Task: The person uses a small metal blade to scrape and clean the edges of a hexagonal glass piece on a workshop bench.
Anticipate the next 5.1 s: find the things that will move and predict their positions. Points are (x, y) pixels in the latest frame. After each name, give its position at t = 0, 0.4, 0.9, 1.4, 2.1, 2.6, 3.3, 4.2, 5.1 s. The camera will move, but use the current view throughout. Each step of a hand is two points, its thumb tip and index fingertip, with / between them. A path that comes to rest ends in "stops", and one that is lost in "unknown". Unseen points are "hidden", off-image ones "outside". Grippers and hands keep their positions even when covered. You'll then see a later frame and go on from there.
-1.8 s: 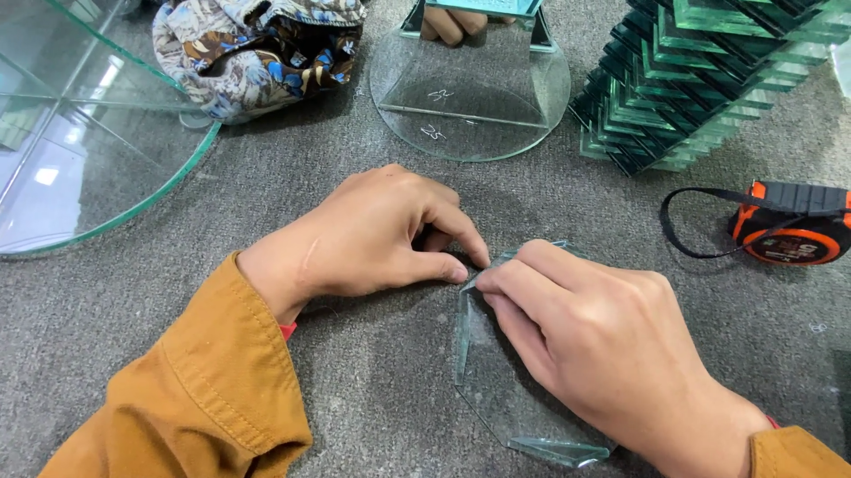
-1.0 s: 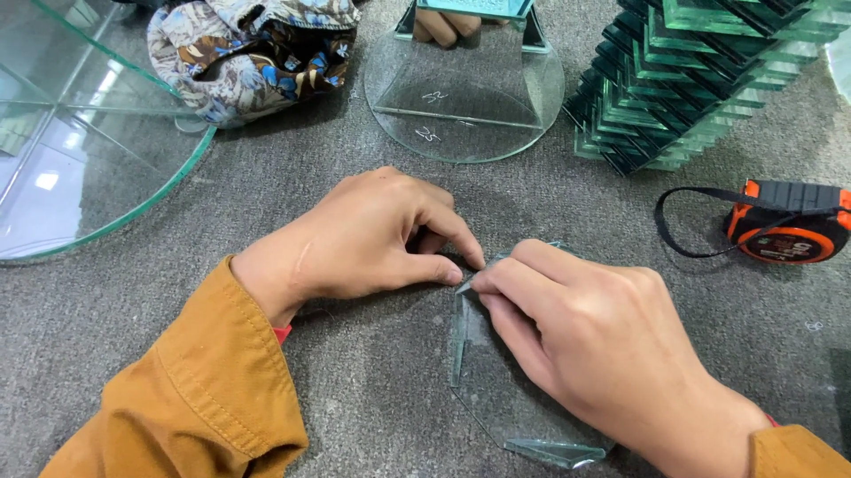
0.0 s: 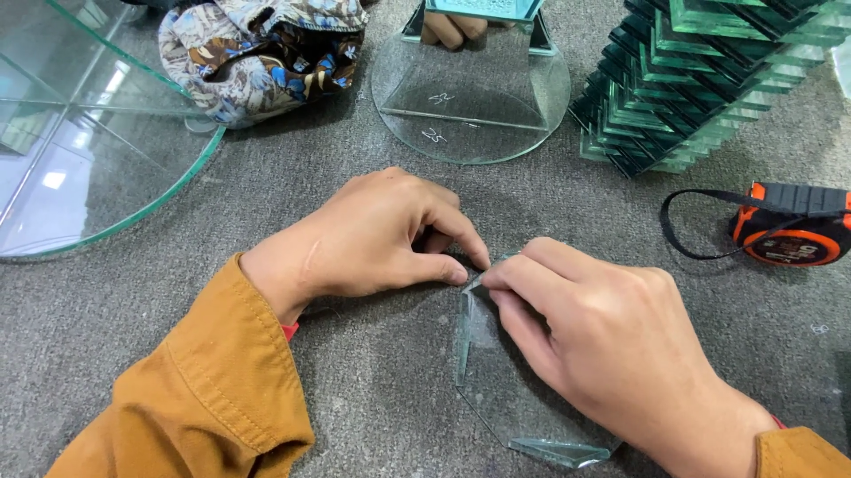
small metal blade: (475, 283) (475, 285) (474, 285) (473, 286) (476, 285) (477, 284) (482, 296) (474, 305) (469, 298)
left hand: (465, 282)/(485, 268) (466, 283)/(484, 270) (466, 282)/(484, 268) (464, 283)/(483, 269) (464, 282)/(484, 269) (466, 276)/(484, 269) (462, 284)/(469, 280) (451, 301)/(455, 296) (448, 295)/(455, 264)
right hand: (495, 295)/(494, 292) (492, 296)/(490, 292) (487, 295)/(489, 293) (494, 296)/(490, 295) (490, 299)/(492, 298) (492, 294)/(494, 294) (501, 303)/(505, 314) (492, 318)/(504, 333) (491, 306)/(503, 319)

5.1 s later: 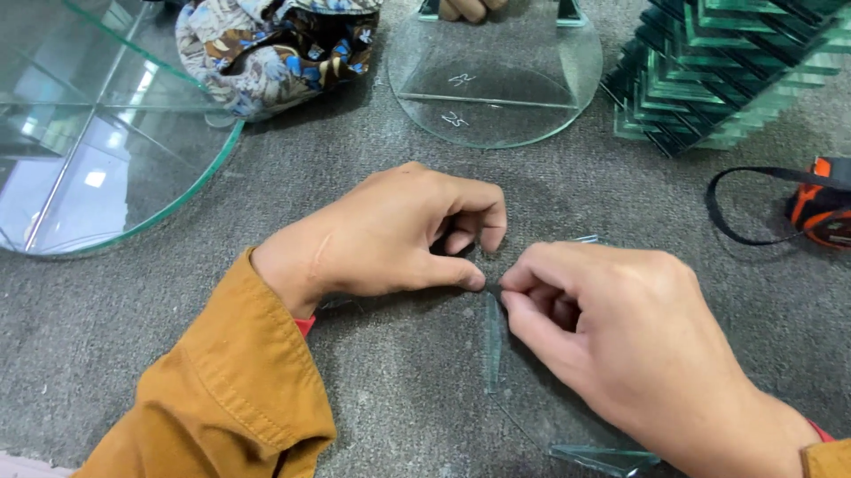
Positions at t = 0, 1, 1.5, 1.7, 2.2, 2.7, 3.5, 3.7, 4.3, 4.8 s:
small metal blade: (493, 289) (542, 243) (513, 286) (503, 295) (501, 286) (499, 292) (500, 297) (499, 297) (497, 294) (541, 250)
left hand: (471, 287)/(478, 254) (514, 252)/(448, 258) (485, 258)/(484, 255) (476, 275)/(487, 274) (476, 281)/(488, 275) (475, 281)/(488, 276) (477, 280)/(488, 278) (477, 280)/(486, 278) (474, 277)/(483, 278) (505, 256)/(479, 256)
right hand: (516, 298)/(530, 312) (559, 241)/(547, 238) (534, 288)/(530, 287) (523, 295)/(517, 294) (517, 293)/(513, 290) (514, 300)/(511, 301) (517, 301)/(514, 301) (517, 301)/(515, 301) (515, 299)/(516, 302) (573, 242)/(561, 253)

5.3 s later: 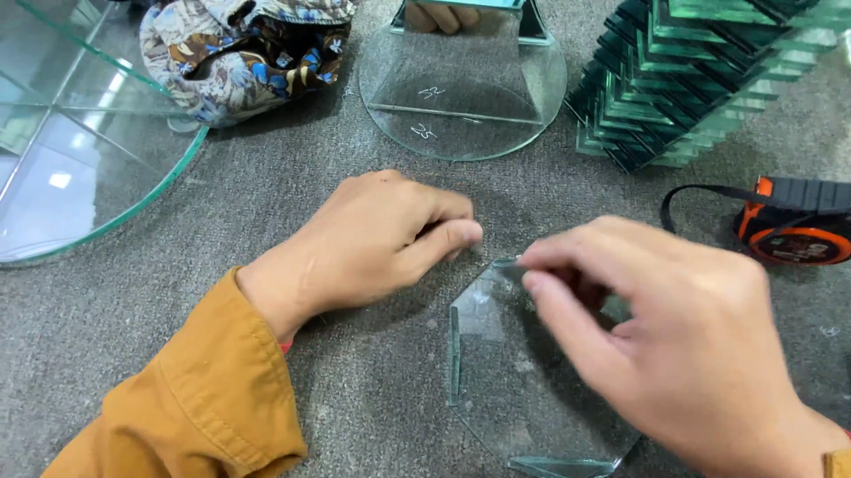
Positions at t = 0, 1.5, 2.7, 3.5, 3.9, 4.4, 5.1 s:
small metal blade: (512, 272) (475, 320) (478, 311) (476, 321) (477, 341) (477, 323) (523, 340)
left hand: (478, 231)/(436, 252) (444, 329)/(453, 283) (442, 326)/(452, 285) (443, 324)/(453, 284) (440, 320)/(454, 284) (444, 283)/(458, 285) (436, 286)/(448, 288)
right hand: (536, 275)/(531, 277) (494, 329)/(495, 334) (495, 323)/(497, 329) (495, 323)/(499, 331) (500, 342)/(500, 347) (498, 334)/(498, 340) (493, 312)/(492, 316)

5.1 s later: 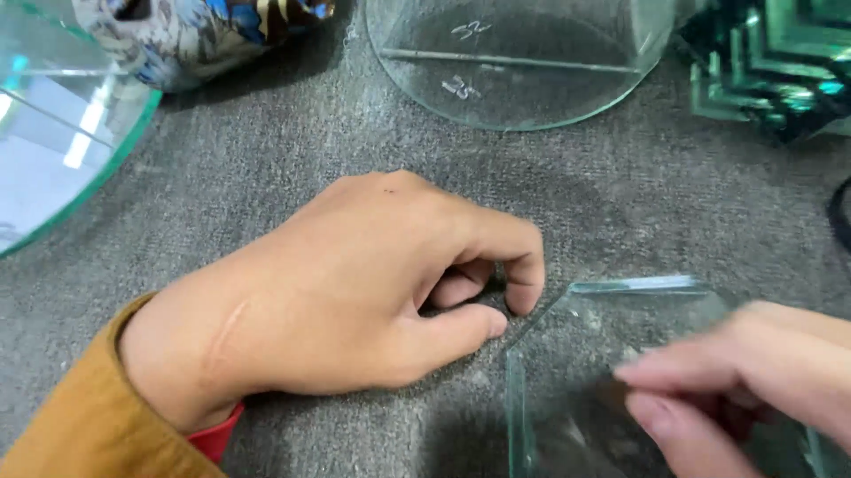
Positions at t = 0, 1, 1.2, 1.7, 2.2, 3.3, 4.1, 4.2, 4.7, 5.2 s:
small metal blade: (610, 393) (536, 368) (536, 371) (539, 373) (550, 370) (552, 377) (547, 368) (547, 360) (547, 398) (548, 442)
left hand: (484, 320)/(502, 321) (500, 315)/(518, 321) (497, 318)/(515, 320) (499, 317)/(518, 320) stops
right hand: (562, 347)/(559, 352) (577, 378)/(597, 407) (579, 379)/(597, 405) (574, 375)/(602, 406) (580, 379)/(584, 384) (575, 379)/(559, 376) (572, 364)/(568, 372) (573, 362)/(570, 376) (571, 400)/(586, 424) (564, 452)/(571, 465)

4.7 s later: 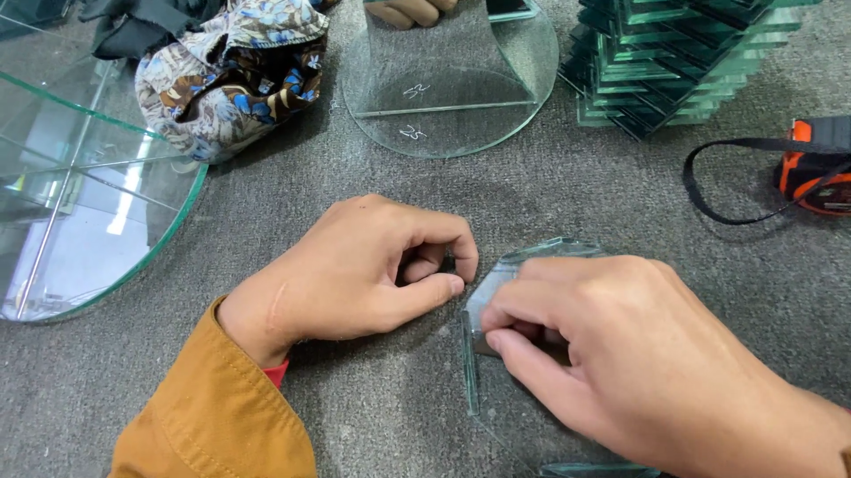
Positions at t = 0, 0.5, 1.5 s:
small metal blade: (484, 343) (490, 375) (483, 323)
right hand: (500, 342)/(512, 357) (500, 379)/(509, 390) (499, 322)/(504, 329)

